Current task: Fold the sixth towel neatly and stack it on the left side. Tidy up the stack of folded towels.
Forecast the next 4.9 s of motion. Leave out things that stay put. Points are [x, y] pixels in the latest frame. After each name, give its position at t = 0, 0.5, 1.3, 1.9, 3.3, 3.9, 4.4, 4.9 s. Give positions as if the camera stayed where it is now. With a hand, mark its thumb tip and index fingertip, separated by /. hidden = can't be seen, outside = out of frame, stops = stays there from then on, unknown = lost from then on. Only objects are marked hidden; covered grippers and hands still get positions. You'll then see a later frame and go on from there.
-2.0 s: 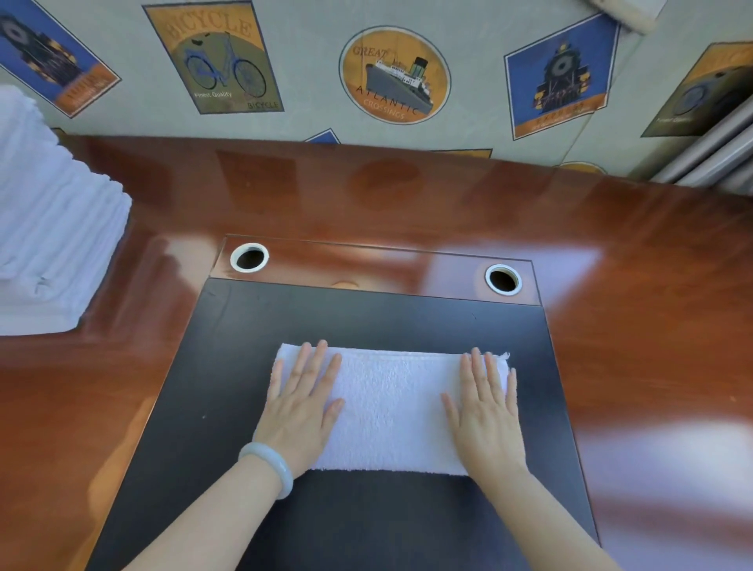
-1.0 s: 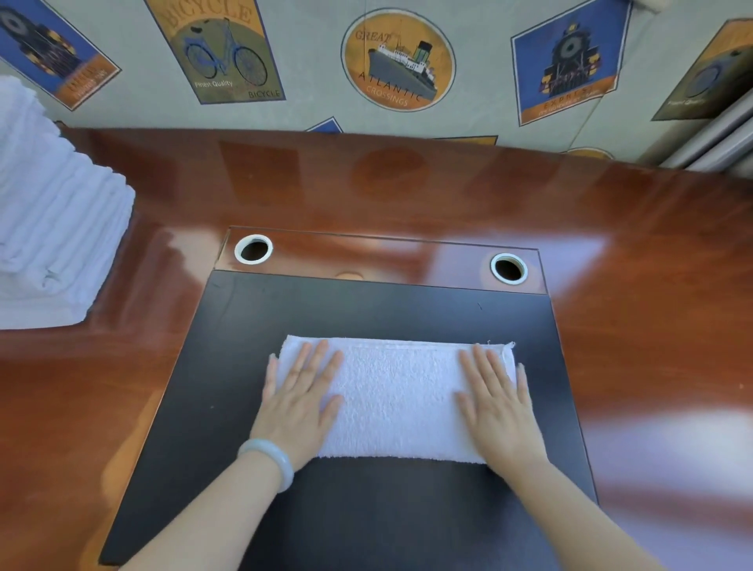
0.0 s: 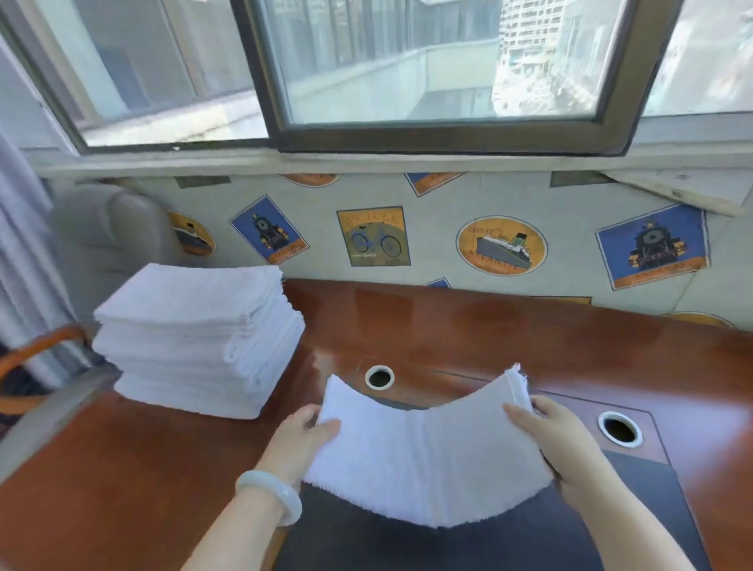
folded white towel: [426, 465] [199, 328] [190, 294] [186, 298] [178, 294] [182, 296] [185, 294] [174, 290]
stack of folded white towels: [198, 347] [198, 347] [198, 347] [198, 347] [198, 347] [215, 369] [219, 368] [210, 368]
left hand: [337, 420]/[338, 418] [137, 299]/[145, 298] [116, 290]/[122, 291] [102, 297]/[113, 294] [118, 294]/[123, 295] [113, 296]/[114, 302] [119, 295]/[117, 305] [115, 303]/[114, 307]
right hand: [505, 406]/[503, 406] [266, 273]/[273, 272] [264, 290]/[268, 296] [261, 294]/[274, 296] [238, 298]/[261, 306] [241, 294]/[266, 308] [246, 299]/[267, 313] [232, 288]/[243, 299]

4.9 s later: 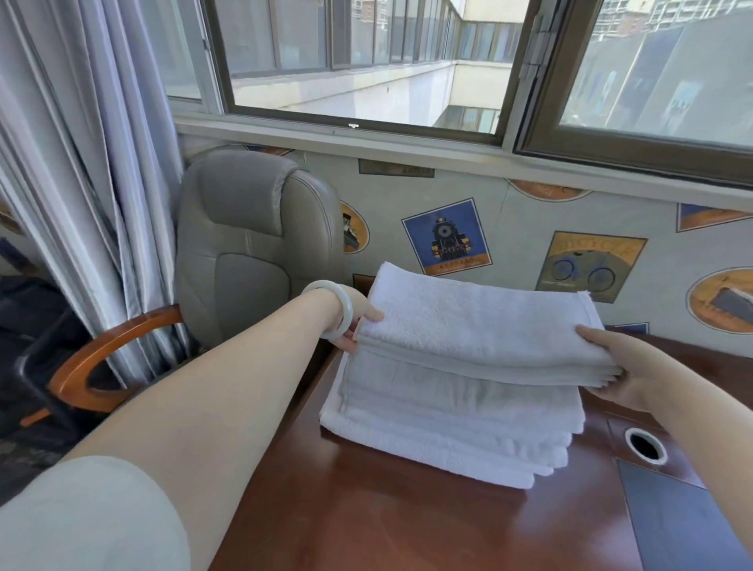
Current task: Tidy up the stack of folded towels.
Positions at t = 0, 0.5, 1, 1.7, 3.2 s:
folded white towel: [480, 319] [479, 320] [481, 338] [476, 341] [473, 329]
left hand: [382, 322]/[363, 324] [391, 307]/[376, 319] [381, 331]/[362, 342] [377, 327]/[355, 350] [382, 317]/[368, 338]
right hand: [569, 329]/[571, 344] [567, 327]/[566, 344] [572, 358]/[572, 367] [566, 359]/[573, 368] [558, 361]/[569, 385]

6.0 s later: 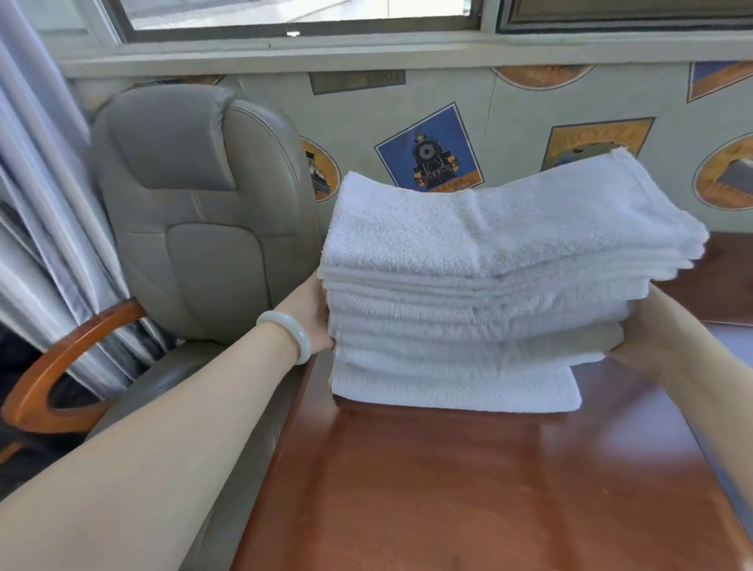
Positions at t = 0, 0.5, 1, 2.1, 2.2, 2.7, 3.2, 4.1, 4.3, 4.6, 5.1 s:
folded white towel: [488, 230] [483, 247] [478, 262] [464, 260] [464, 260] [464, 260] [464, 260] [464, 260] [459, 263] [477, 265] [498, 273]
stack of folded white towels: [471, 337] [465, 351] [460, 363] [445, 369] [445, 369] [445, 369] [445, 369] [445, 369] [440, 372] [449, 366] [429, 371]

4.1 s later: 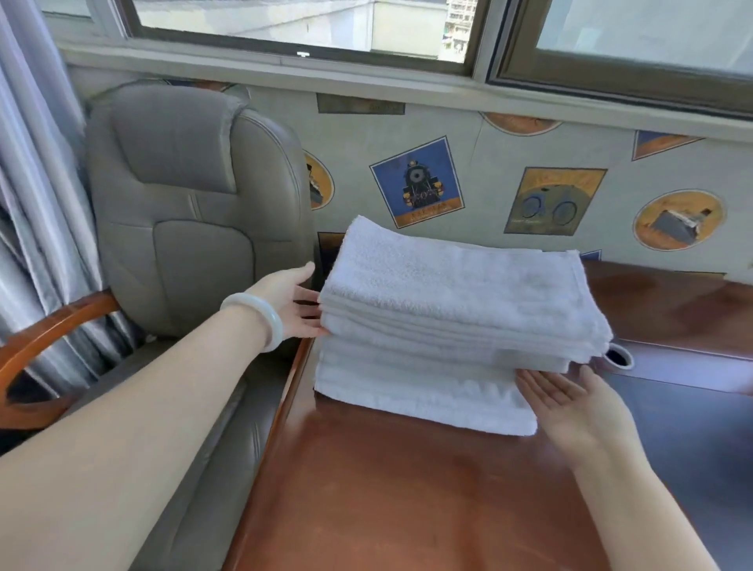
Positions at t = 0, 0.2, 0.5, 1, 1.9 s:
folded white towel: [461, 283] [458, 282] [469, 285] [487, 290] [487, 290]
stack of folded white towels: [438, 371] [437, 373] [440, 370] [420, 374] [420, 374]
left hand: [321, 270]/[326, 303] [343, 235]/[343, 281] [363, 267]/[344, 264] [294, 300]/[309, 306] [308, 379]/[314, 364]
right hand: [577, 366]/[538, 375] [616, 313]/[563, 335] [556, 332]/[556, 328] [359, 272]/[364, 241] [390, 254]/[381, 229]

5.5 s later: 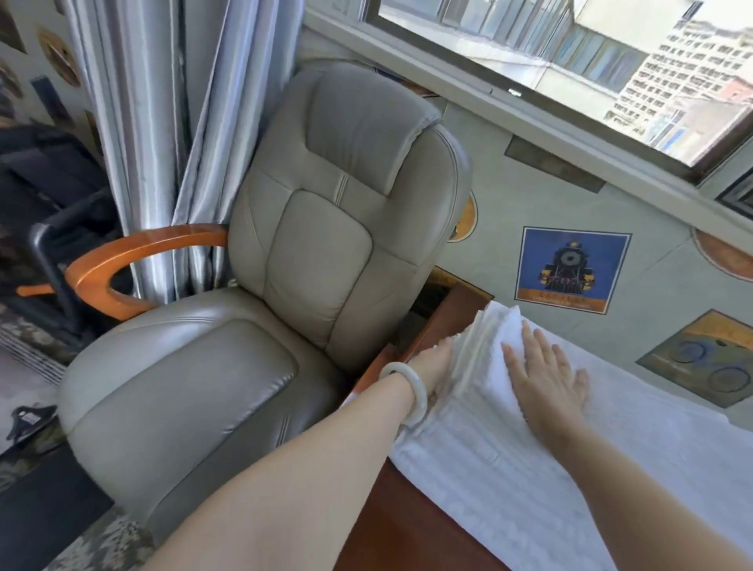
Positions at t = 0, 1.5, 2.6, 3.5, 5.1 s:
stack of folded white towels: [506, 483] [584, 546] [584, 546] [584, 546] [541, 515]
left hand: [448, 346]/[441, 352] [495, 467]/[582, 403] outside [437, 436]/[475, 421] [426, 425]/[435, 409]
right hand: [508, 349]/[525, 323] outside/[692, 461] outside/[560, 570] outside outside

